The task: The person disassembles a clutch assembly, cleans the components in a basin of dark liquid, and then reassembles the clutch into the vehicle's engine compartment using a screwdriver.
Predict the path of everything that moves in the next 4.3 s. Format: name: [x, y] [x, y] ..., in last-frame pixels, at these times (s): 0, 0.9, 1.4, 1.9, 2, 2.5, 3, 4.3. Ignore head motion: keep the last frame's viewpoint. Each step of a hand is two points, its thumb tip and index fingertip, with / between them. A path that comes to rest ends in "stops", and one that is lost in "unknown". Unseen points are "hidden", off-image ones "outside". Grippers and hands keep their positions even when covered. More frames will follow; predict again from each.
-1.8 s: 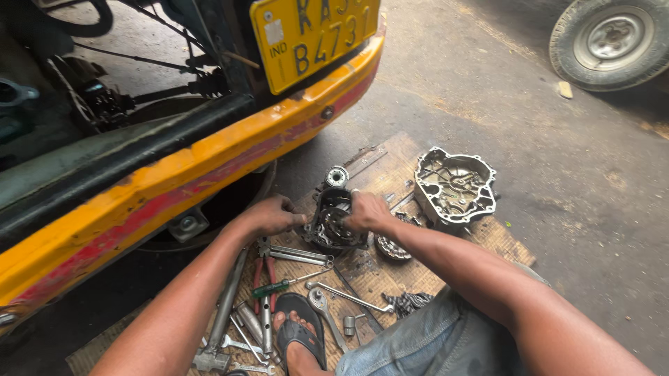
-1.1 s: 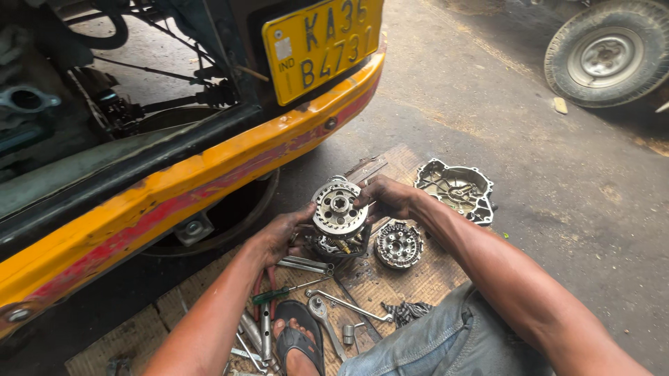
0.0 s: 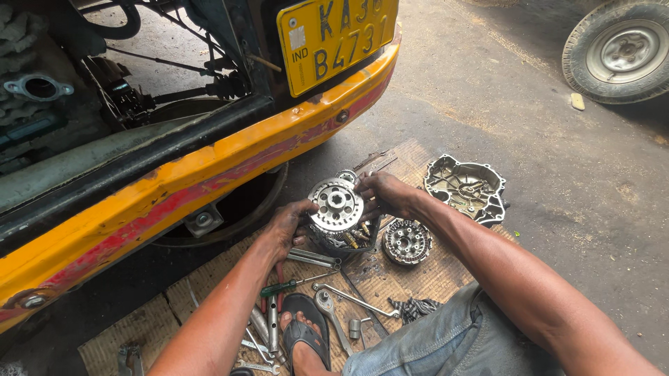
silver toothed clutch hub: [336, 205] [332, 208] [332, 205] [331, 202] [331, 203] [332, 203] [334, 206] [362, 219]
left hand: [314, 206]/[318, 212] [315, 212]/[317, 214] [312, 202]/[314, 208] [313, 210]/[314, 214] [316, 214]/[317, 217] [307, 195]/[318, 202] [309, 206]/[310, 214] [303, 250]/[294, 241]
right hand: [359, 189]/[355, 190] [354, 188]/[351, 198] [357, 187]/[352, 196] [351, 184]/[353, 191] [351, 185]/[353, 190] [350, 180]/[344, 192] [352, 186]/[350, 197] [390, 195]/[374, 184]

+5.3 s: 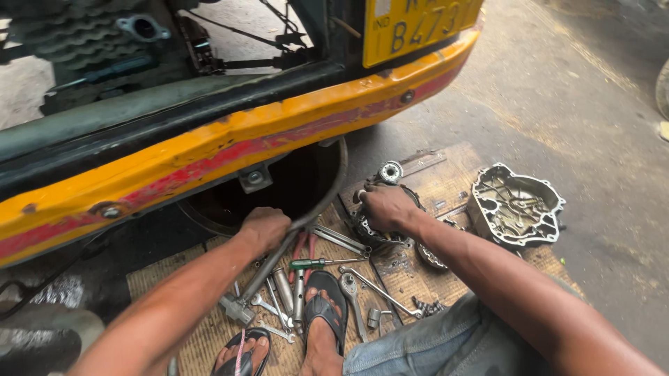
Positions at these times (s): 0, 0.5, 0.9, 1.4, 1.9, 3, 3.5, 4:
large round metal basin: [263, 188] [267, 228] [263, 255] [257, 253] [254, 257] [257, 256] [257, 238] [257, 218]
thin dark clutch friction ring: hidden hidden [274, 229] [270, 224] [275, 224] [330, 197] [334, 182] [346, 177]
left hand: [273, 237]/[277, 236] [282, 313]/[287, 304] [294, 361]/[300, 345] [289, 353]/[301, 342] [281, 363]/[294, 347] [284, 346]/[289, 337] [312, 301]/[310, 292] [291, 278]/[293, 271]
right hand: [372, 212]/[369, 204] [353, 222]/[362, 194] [347, 220]/[343, 205] [288, 218]/[305, 213] [290, 222]/[297, 217] [347, 193]/[343, 186] [355, 178]/[360, 174] [362, 173]/[363, 171]

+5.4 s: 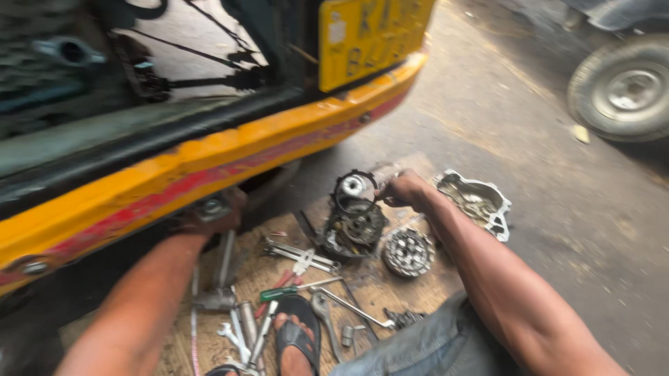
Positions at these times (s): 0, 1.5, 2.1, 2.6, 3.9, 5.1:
silver toothed clutch hub: [358, 221] [358, 221] [358, 221] [357, 218] [406, 238] [403, 240]
thin dark clutch friction ring: [355, 191] [363, 221] [360, 218] [359, 218] hidden hidden
left hand: [226, 206]/[228, 196] [294, 231]/[283, 221] [291, 233]/[283, 220] [286, 236]/[280, 224] [310, 221]/[303, 213] [310, 225]/[306, 208]
right hand: [377, 190]/[382, 194] [385, 227]/[388, 227] [381, 214]/[382, 213] [379, 210]/[380, 202] [407, 249]/[410, 221] [404, 258]/[402, 215]

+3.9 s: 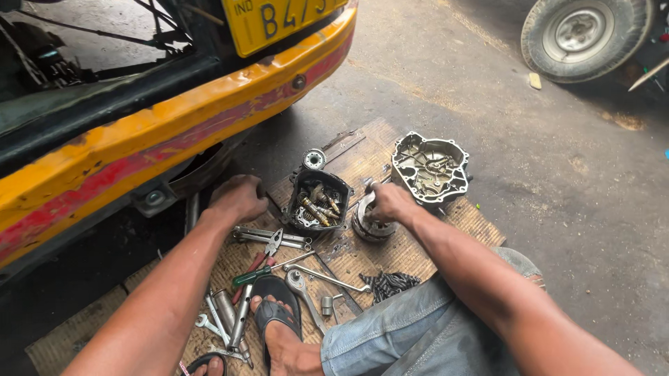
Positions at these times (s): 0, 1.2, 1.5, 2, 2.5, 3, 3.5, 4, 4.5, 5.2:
silver toothed clutch hub: [369, 209] [366, 211] [366, 211] [367, 209] [368, 214] [364, 215] [369, 199] [289, 191] [258, 209] [256, 207]
round clutch basket with plates: [373, 225] [373, 225] [373, 225] [373, 225] [370, 222] [366, 222] [365, 209] [272, 204] [245, 223] [245, 228]
left hand: [262, 202]/[257, 195] [265, 206]/[261, 189] [265, 207]/[261, 191] [267, 208]/[263, 196] [269, 209]/[267, 200] [272, 208]/[270, 200] [285, 187]/[280, 196] [239, 164]/[290, 177] [220, 195]/[269, 192] [218, 192]/[276, 194]
right hand: [369, 219]/[372, 191] [368, 228]/[363, 186] [376, 219]/[369, 189] [379, 231]/[381, 207] [387, 221]/[376, 206] [365, 237]/[363, 189] [367, 222]/[366, 178] [281, 232]/[282, 159] [232, 231]/[247, 161] [231, 220]/[235, 161]

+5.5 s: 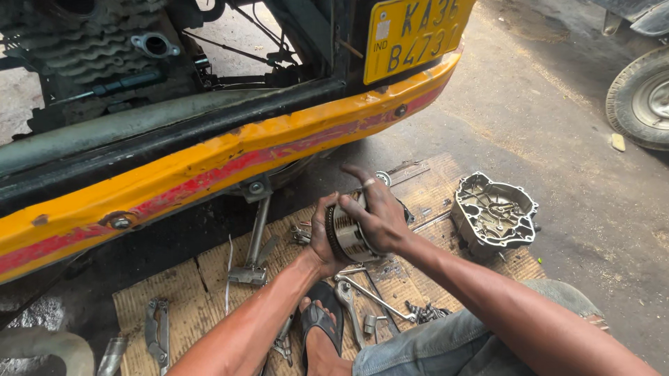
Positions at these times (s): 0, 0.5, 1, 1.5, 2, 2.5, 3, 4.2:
silver toothed clutch hub: [364, 208] [374, 204] [410, 195] [433, 189] [423, 190] [432, 197] stops
round clutch basket with plates: [352, 229] [365, 214] [416, 204] [432, 195] [427, 198] stops
left hand: [331, 196]/[370, 206] [337, 190]/[374, 208] [389, 170]/[395, 190] [348, 209]/[329, 213] [350, 199]/[358, 194] [353, 197]/[348, 177] [326, 231]/[324, 220] [353, 210]/[346, 200]
right hand: [345, 204]/[349, 170] [366, 215]/[363, 183] [421, 197]/[416, 178] [424, 197]/[435, 184] [407, 191]/[405, 184] [369, 199]/[363, 198] [356, 241]/[357, 241] [375, 202]/[375, 197]

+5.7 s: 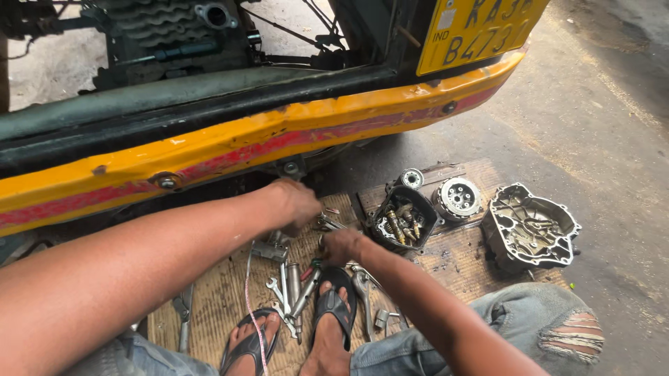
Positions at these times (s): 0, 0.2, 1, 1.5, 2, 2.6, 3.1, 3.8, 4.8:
green-handled screwdriver: [316, 265] [320, 246] outside [291, 26] [295, 8] outside outside outside outside
left hand: [292, 228]/[296, 219] [314, 223]/[316, 209] outside [300, 37]/[283, 10] [297, 34]/[283, 22] [292, 22]/outside [274, 27]/[290, 31] [295, 31]/[279, 15] outside
right hand: [323, 265]/[329, 250] [319, 256]/[328, 247] outside outside outside outside outside outside outside

